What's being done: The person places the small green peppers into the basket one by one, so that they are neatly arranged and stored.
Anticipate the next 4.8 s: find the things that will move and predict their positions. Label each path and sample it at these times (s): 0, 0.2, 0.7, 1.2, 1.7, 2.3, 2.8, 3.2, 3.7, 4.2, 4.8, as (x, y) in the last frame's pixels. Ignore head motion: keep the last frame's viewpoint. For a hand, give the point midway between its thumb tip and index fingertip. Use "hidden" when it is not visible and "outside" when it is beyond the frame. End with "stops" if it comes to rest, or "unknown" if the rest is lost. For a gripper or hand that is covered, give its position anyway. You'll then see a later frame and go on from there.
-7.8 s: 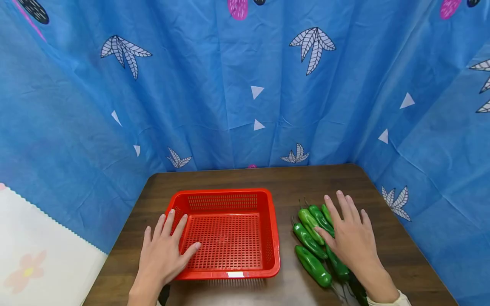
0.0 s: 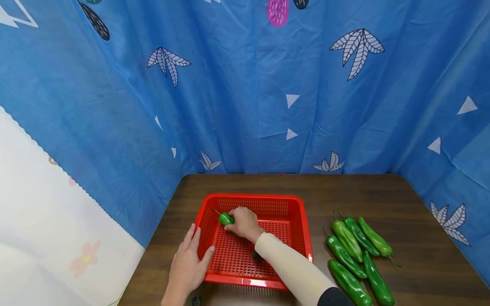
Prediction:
dark green pepper: (231, 221) (232, 221) (234, 221) (236, 221) (242, 221) stops
right hand: (224, 225) (225, 222) (228, 224) (228, 224) (226, 206) (241, 175) (295, 167) (335, 179) (385, 198) (393, 219) (386, 230)

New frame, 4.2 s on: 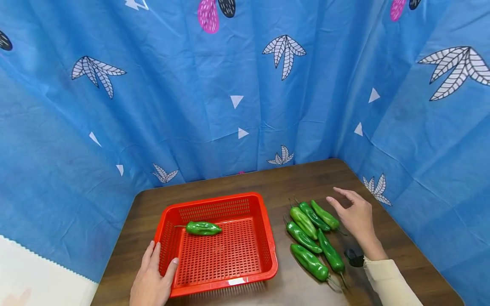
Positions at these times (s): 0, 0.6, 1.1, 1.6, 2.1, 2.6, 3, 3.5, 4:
light green pepper: (325, 216) (325, 216) (324, 214) (325, 214) (324, 213) (324, 212) (324, 211) (321, 201) (316, 191)
right hand: (334, 196) (331, 208) (328, 213) (327, 217) (327, 216) (328, 216) (328, 216) (326, 204) (323, 194)

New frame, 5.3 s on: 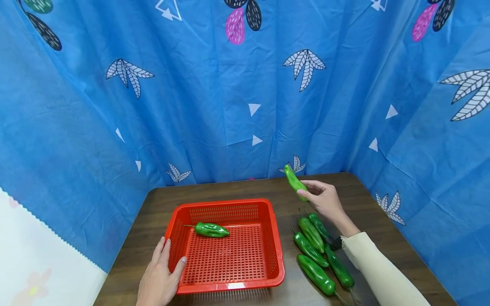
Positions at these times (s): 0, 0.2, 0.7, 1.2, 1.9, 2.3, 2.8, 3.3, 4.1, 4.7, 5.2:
light green pepper: (296, 184) (291, 183) (271, 183) (254, 185) (235, 195) (227, 201) (218, 209) (211, 218) (206, 229) (208, 236) (208, 240)
right hand: (300, 187) (294, 187) (274, 187) (255, 190) (235, 199) (226, 205) (218, 214) (210, 223) (206, 233) (208, 241) (208, 245)

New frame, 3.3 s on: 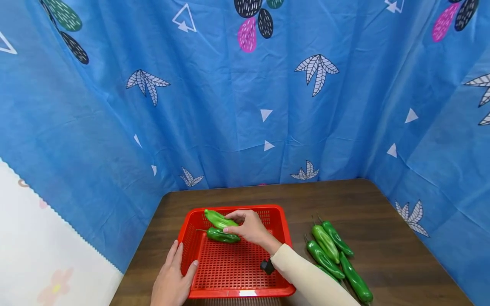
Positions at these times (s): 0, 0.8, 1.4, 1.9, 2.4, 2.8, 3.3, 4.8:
light green pepper: (222, 222) (217, 234) (219, 240) (220, 244) (221, 245) (221, 247) stops
right hand: (222, 227) (217, 237) (219, 245) (219, 249) (220, 250) (220, 251) (221, 251) (218, 234)

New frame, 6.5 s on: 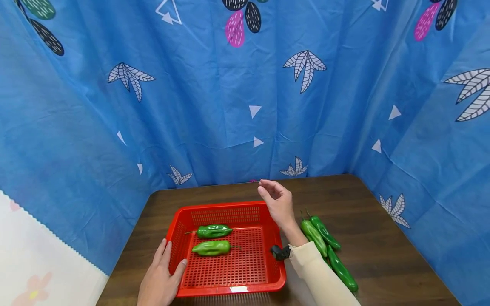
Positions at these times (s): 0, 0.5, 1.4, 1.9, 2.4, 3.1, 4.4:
right hand: (259, 186) (279, 188) (323, 194) (337, 208) (331, 218) (323, 226) (324, 228)

